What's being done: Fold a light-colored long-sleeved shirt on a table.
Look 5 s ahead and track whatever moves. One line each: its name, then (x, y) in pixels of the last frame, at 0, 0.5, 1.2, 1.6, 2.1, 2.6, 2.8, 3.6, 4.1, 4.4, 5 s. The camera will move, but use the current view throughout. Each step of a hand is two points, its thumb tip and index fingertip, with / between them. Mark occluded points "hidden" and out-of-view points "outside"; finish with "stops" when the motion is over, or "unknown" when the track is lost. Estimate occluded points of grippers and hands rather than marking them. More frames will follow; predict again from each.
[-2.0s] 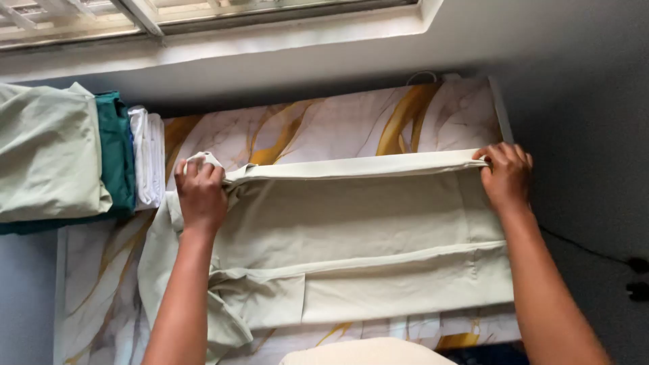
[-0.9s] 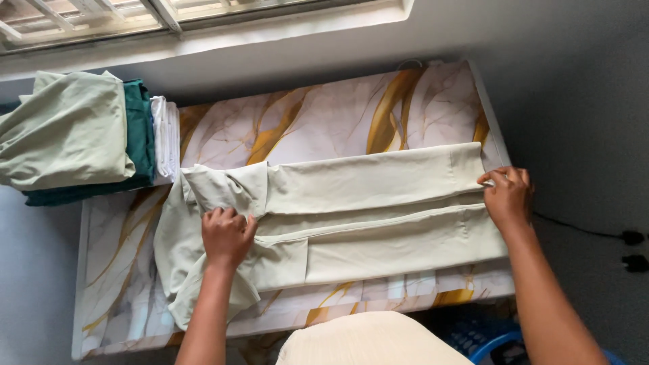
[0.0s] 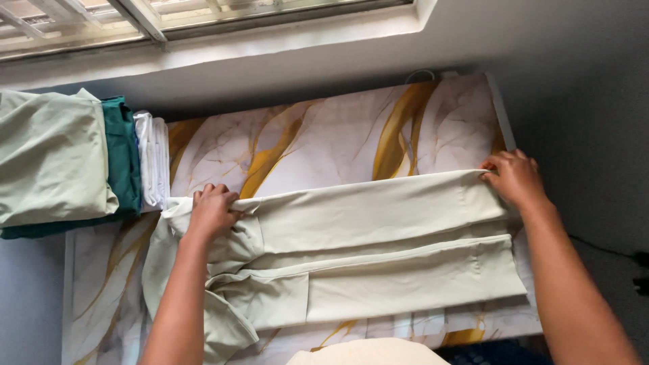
pale green shirt: (329, 252) (324, 211) (320, 212) (323, 216) (319, 219) (320, 218) (323, 219) (333, 218) (335, 222) (334, 220) (331, 211)
left hand: (242, 217)/(238, 200) (238, 168)/(227, 155) (194, 194)/(186, 191) (162, 206)/(163, 196) (156, 256)/(140, 255) (292, 220)/(290, 213) (303, 237)/(297, 229) (276, 214)/(276, 209) (312, 241)/(303, 233) (295, 244)/(288, 240) (288, 226)/(284, 221)
right hand: (481, 177)/(484, 168) (478, 141)/(484, 124) (363, 182)/(365, 164) (366, 186)/(367, 168) (367, 184)/(368, 167) (369, 185)/(371, 168) (372, 185)/(373, 166) (495, 187)/(487, 179) (498, 203)/(493, 193) (498, 211)/(504, 202) (499, 192)/(503, 183)

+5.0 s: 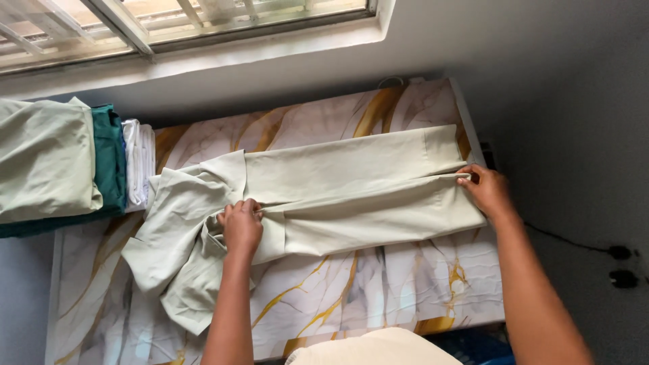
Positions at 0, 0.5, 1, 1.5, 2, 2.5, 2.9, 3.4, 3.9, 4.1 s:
pale green shirt: (301, 201) (300, 201) (296, 204) (301, 206) (299, 207) (309, 210) (305, 211) (291, 217) stops
left hand: (261, 214)/(257, 210) (296, 244)/(290, 232) (253, 259)/(260, 236) (262, 265)/(265, 245) (298, 231)/(283, 204) (312, 233)/(296, 206) (302, 241)/(288, 214) (234, 252)/(225, 231) (168, 253)/(150, 243) (177, 244)/(174, 244)
right hand: (458, 180)/(462, 171) (432, 199)/(434, 186) (439, 234)/(419, 209) (443, 240)/(425, 211) (412, 195)/(420, 168) (427, 199)/(433, 172) (359, 215)/(368, 191) (255, 243)/(261, 220) (251, 246)/(254, 223) (250, 245)/(254, 223)

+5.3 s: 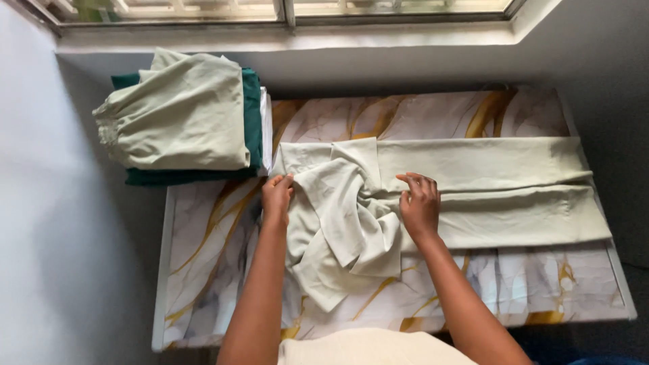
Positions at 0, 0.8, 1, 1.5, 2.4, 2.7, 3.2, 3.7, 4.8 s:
left hand: (292, 177)/(288, 184) (289, 135)/(274, 130) (282, 140)/(278, 132) (292, 136)/(279, 125) (329, 210)/(315, 210) (309, 205)/(311, 206) (304, 206)/(303, 208) (311, 211)/(313, 207) (326, 234)/(315, 214)
right hand: (405, 194)/(399, 177) (372, 133)/(378, 129) (369, 134)/(379, 135) (385, 141)/(387, 135) (354, 232)/(354, 218) (368, 225)/(370, 221) (367, 232)/(367, 231) (370, 206)/(364, 199) (376, 241)/(364, 216)

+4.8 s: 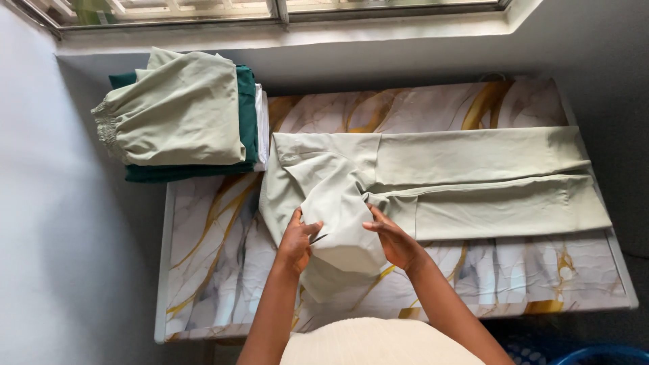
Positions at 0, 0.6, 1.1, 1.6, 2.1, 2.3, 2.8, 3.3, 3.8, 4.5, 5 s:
pale green shirt: (424, 189) (423, 183) (421, 185) (420, 190) (417, 187) (419, 184) (417, 181) (416, 177) (416, 185) (413, 174) (416, 176)
left hand: (322, 222)/(312, 203) (311, 223)/(293, 202) (291, 162)/(283, 154) (303, 188)/(294, 185) (289, 188)/(285, 172) (302, 179)/(282, 167) (297, 189)/(289, 191) (290, 177)/(285, 168) (297, 126)/(291, 120) (290, 172)/(305, 163) (295, 161)/(293, 146)
right hand: (369, 226)/(359, 203) (382, 240)/(372, 223) (388, 141)/(384, 129) (358, 187)/(372, 177) (367, 180)/(375, 173) (365, 178)/(372, 171) (368, 178)/(375, 178) (378, 166)/(384, 158) (363, 122)/(376, 113) (375, 162)/(368, 154) (369, 165)/(370, 157)

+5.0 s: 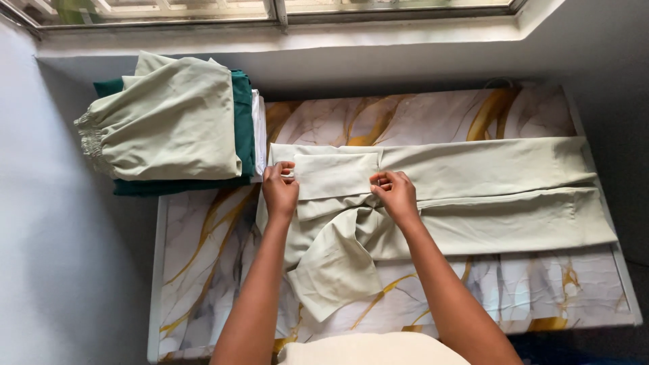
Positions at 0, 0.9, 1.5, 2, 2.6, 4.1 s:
pale green shirt: (425, 200) (429, 217) (425, 219) (421, 212) (425, 213) (417, 206)
left hand: (295, 181)/(292, 166) (338, 298)/(324, 274) (294, 235)/(294, 223) (305, 249)/(290, 244) (298, 248)/(292, 250) (286, 184)/(278, 182)
right hand: (374, 186)/(375, 178) (361, 275)/(375, 260) (352, 219)/(345, 219) (386, 216)/(382, 206) (371, 274)/(370, 254) (341, 154)/(342, 146)

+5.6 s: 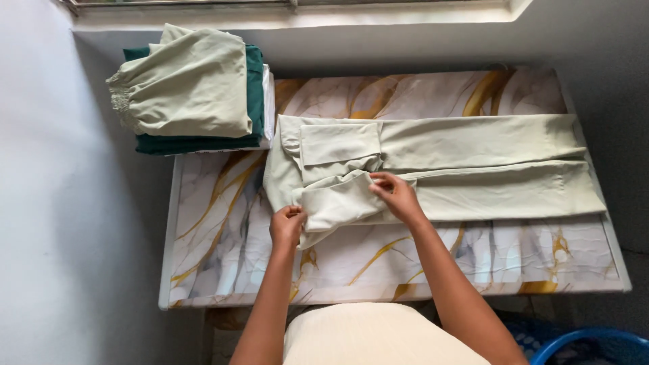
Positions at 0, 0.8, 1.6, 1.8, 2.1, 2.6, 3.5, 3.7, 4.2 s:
pale green shirt: (425, 171) (421, 168) (421, 166) (420, 164) (421, 165) (421, 166) (419, 164) (419, 164) (413, 163)
left hand: (307, 214)/(305, 209) (302, 190)/(295, 191) (307, 191)/(296, 182) (303, 180)/(295, 171) (310, 186)/(287, 169) (309, 235)/(295, 217) (297, 215)/(288, 200) (297, 216)/(292, 202) (285, 200)/(281, 185)
right hand: (370, 190)/(374, 180) (373, 179)/(378, 170) (364, 186)/(372, 171) (365, 178)/(377, 162) (373, 174)/(380, 156) (353, 200)/(354, 187) (314, 190)/(301, 180) (311, 180)/(287, 170) (310, 160)/(309, 153)

